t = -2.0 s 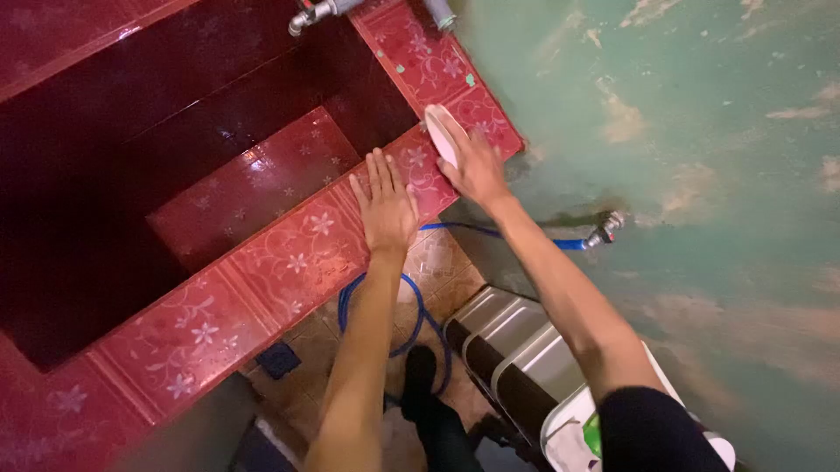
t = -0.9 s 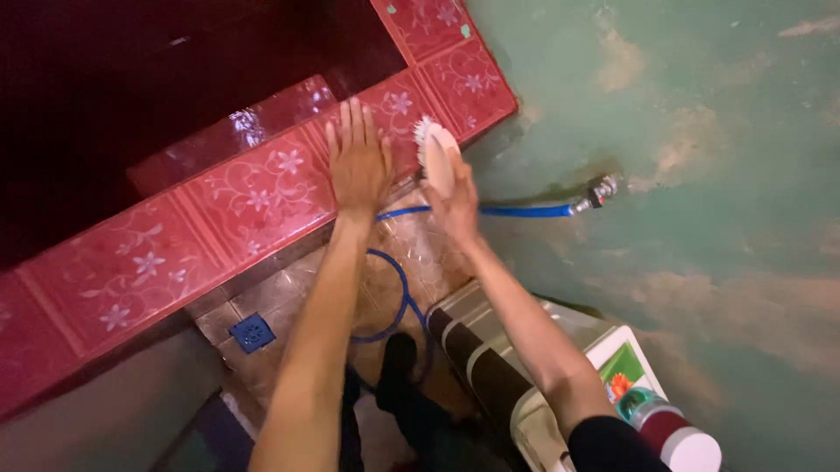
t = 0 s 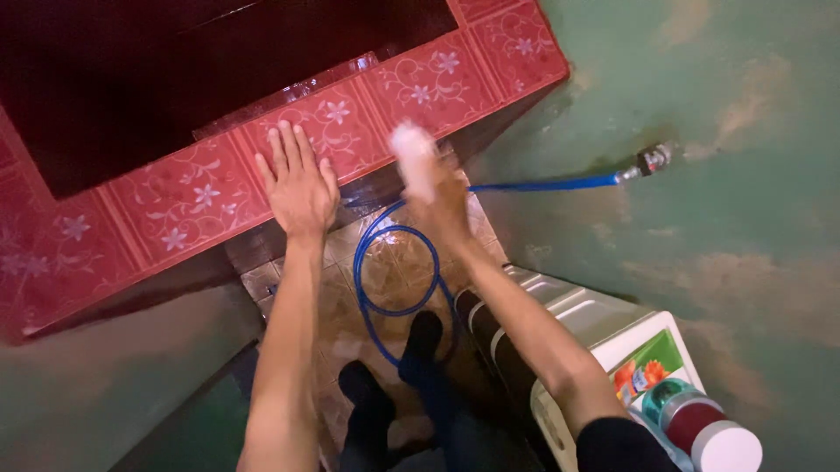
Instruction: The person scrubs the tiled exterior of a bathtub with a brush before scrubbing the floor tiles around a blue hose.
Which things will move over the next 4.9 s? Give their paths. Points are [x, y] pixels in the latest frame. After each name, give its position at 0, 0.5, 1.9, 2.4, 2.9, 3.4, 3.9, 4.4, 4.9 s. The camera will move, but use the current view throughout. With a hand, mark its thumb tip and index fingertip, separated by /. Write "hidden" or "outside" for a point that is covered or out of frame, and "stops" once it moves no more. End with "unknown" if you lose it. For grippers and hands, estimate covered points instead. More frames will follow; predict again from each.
pale pink scrub brush with white bristles: [415, 160] [402, 155] [443, 143] [423, 188] [412, 238] [430, 217] [521, 181] [491, 188] [529, 162]
left hand: [325, 158]/[295, 125] [323, 158]/[290, 123] [307, 166]/[279, 137] [317, 191]/[295, 173] [340, 227]/[321, 225] [356, 224]/[339, 222] [368, 226]/[350, 223] [371, 222]/[358, 222] [375, 222]/[359, 223]
right hand: [419, 183]/[434, 144] [392, 183]/[416, 137] [420, 156]/[468, 144] [410, 193]/[450, 192] [400, 233]/[434, 245] [416, 219]/[446, 225] [498, 181]/[545, 188] [485, 190]/[529, 199] [508, 165]/[559, 167]

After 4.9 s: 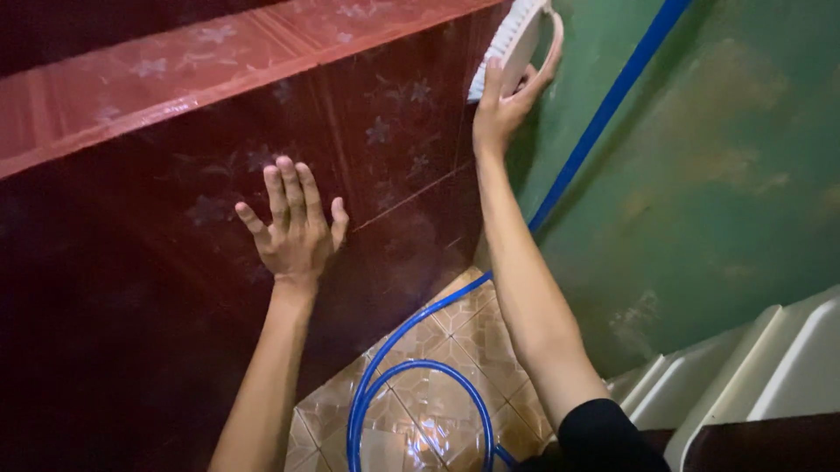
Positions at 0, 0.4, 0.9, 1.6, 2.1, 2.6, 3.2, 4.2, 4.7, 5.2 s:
pale pink scrub brush with white bristles: [517, 47] [525, 43] [480, 73] [460, 110] [525, 68] [490, 69] [438, 77] [523, 108] [477, 144] [397, 161]
right hand: [492, 62]/[559, 40] [505, 55]/[570, 33] [454, 92]/[518, 64] [436, 136]/[495, 112] [509, 70]/[573, 56] [489, 59]/[541, 41] [416, 93]/[463, 65] [511, 112]/[557, 101] [464, 164]/[501, 146] [385, 193]/[414, 166]

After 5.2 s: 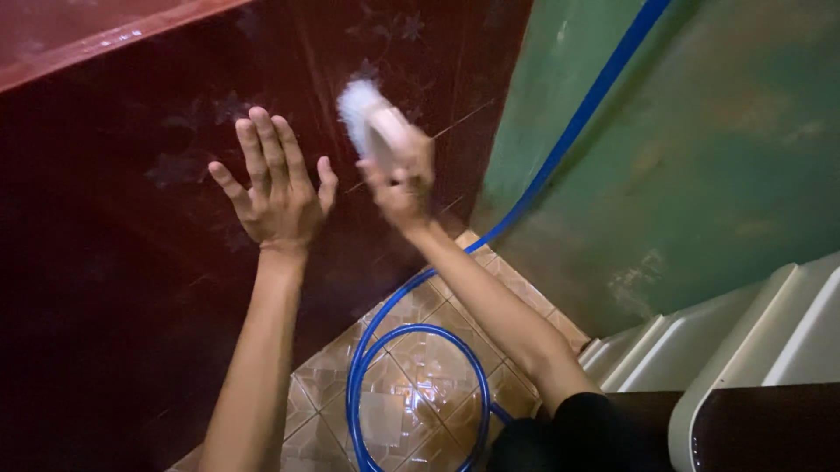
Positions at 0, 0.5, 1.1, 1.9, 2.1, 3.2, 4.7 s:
pale pink scrub brush with white bristles: [374, 126] [488, 60] [500, 18] [492, 49] [370, 58] [485, 83] [425, 47]
left hand: [318, 162]/[275, 124] [317, 158]/[275, 121] [318, 162]/[279, 121] [317, 164]/[280, 122] [316, 165]/[277, 124] [318, 178]/[275, 135] [256, 211]/[193, 177]
right hand: [363, 163]/[393, 132] [469, 66]/[529, 44] [485, 29]/[549, 17] [476, 45]/[536, 16] [356, 89]/[397, 52] [469, 94]/[517, 64] [401, 74]/[470, 39]

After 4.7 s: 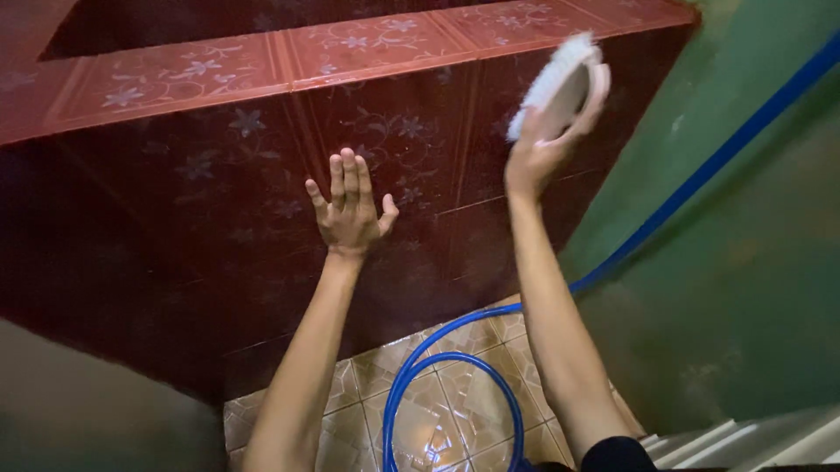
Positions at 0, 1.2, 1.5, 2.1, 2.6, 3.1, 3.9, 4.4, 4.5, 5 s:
pale pink scrub brush with white bristles: [558, 92] [468, 118] [481, 169] [358, 118] [401, 209] [469, 175] [430, 205] [385, 147] [376, 206] [541, 132]
left hand: [384, 193]/[356, 156] [385, 190]/[357, 154] [368, 192]/[333, 154] [345, 194]/[313, 156] [340, 195]/[318, 161] [345, 197]/[321, 164] [346, 202]/[320, 175] [343, 232]/[323, 208] stops
right hand: [532, 109]/[599, 91] [442, 151]/[489, 134] [461, 193]/[498, 176] [353, 162]/[378, 135] [387, 232]/[410, 215] [442, 201]/[491, 190] [414, 229]/[444, 215] [365, 188]/[394, 161] [363, 235]/[382, 213] [513, 144]/[581, 130]

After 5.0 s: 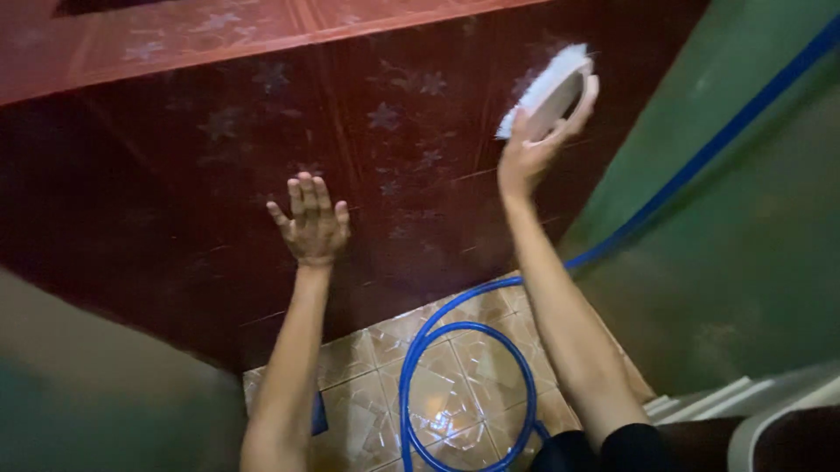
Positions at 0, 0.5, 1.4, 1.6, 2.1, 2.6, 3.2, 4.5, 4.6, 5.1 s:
pale pink scrub brush with white bristles: [549, 96] [526, 137] [472, 175] [484, 103] [475, 136] [497, 151] [462, 156] [555, 117] [542, 117] [455, 88]
left hand: [340, 202]/[315, 178] [339, 201]/[315, 178] [358, 176]/[331, 149] [354, 185]/[326, 158] [356, 184]/[328, 158] [358, 183]/[331, 156] [356, 184]/[330, 158] [356, 182]/[330, 156] [354, 183]/[327, 157] [344, 194]/[323, 160]
right hand: [518, 110]/[593, 93] [498, 158]/[555, 145] [451, 199]/[484, 181] [454, 143]/[501, 117] [451, 163]/[494, 149] [481, 176]/[513, 156] [436, 178]/[472, 153] [538, 129]/[593, 107] [523, 121]/[580, 110] [414, 122]/[458, 93]

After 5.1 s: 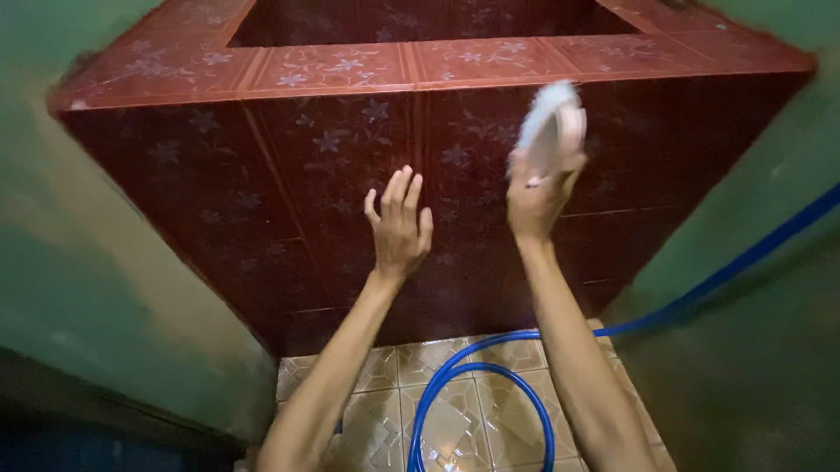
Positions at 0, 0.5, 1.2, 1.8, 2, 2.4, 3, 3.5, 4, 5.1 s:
pale pink scrub brush with white bristles: [549, 132] [440, 142] [274, 147] [152, 162] [291, 171] [235, 162] [248, 197] [265, 216] [245, 171] [157, 166]
left hand: [425, 210]/[415, 176] [469, 187]/[431, 138] [317, 165]/[254, 143] [204, 165]/[126, 155] [306, 184]/[265, 166] [278, 186]/[224, 169] [292, 209]/[239, 199] [303, 229]/[256, 216] [286, 198]/[232, 179] [198, 172]/[120, 165]
right hand: [503, 157]/[550, 136] [430, 206]/[467, 155] [401, 175]/[402, 137] [405, 180]/[414, 139] [403, 179]/[413, 138] [405, 181]/[416, 141] [413, 182]/[426, 143] stops

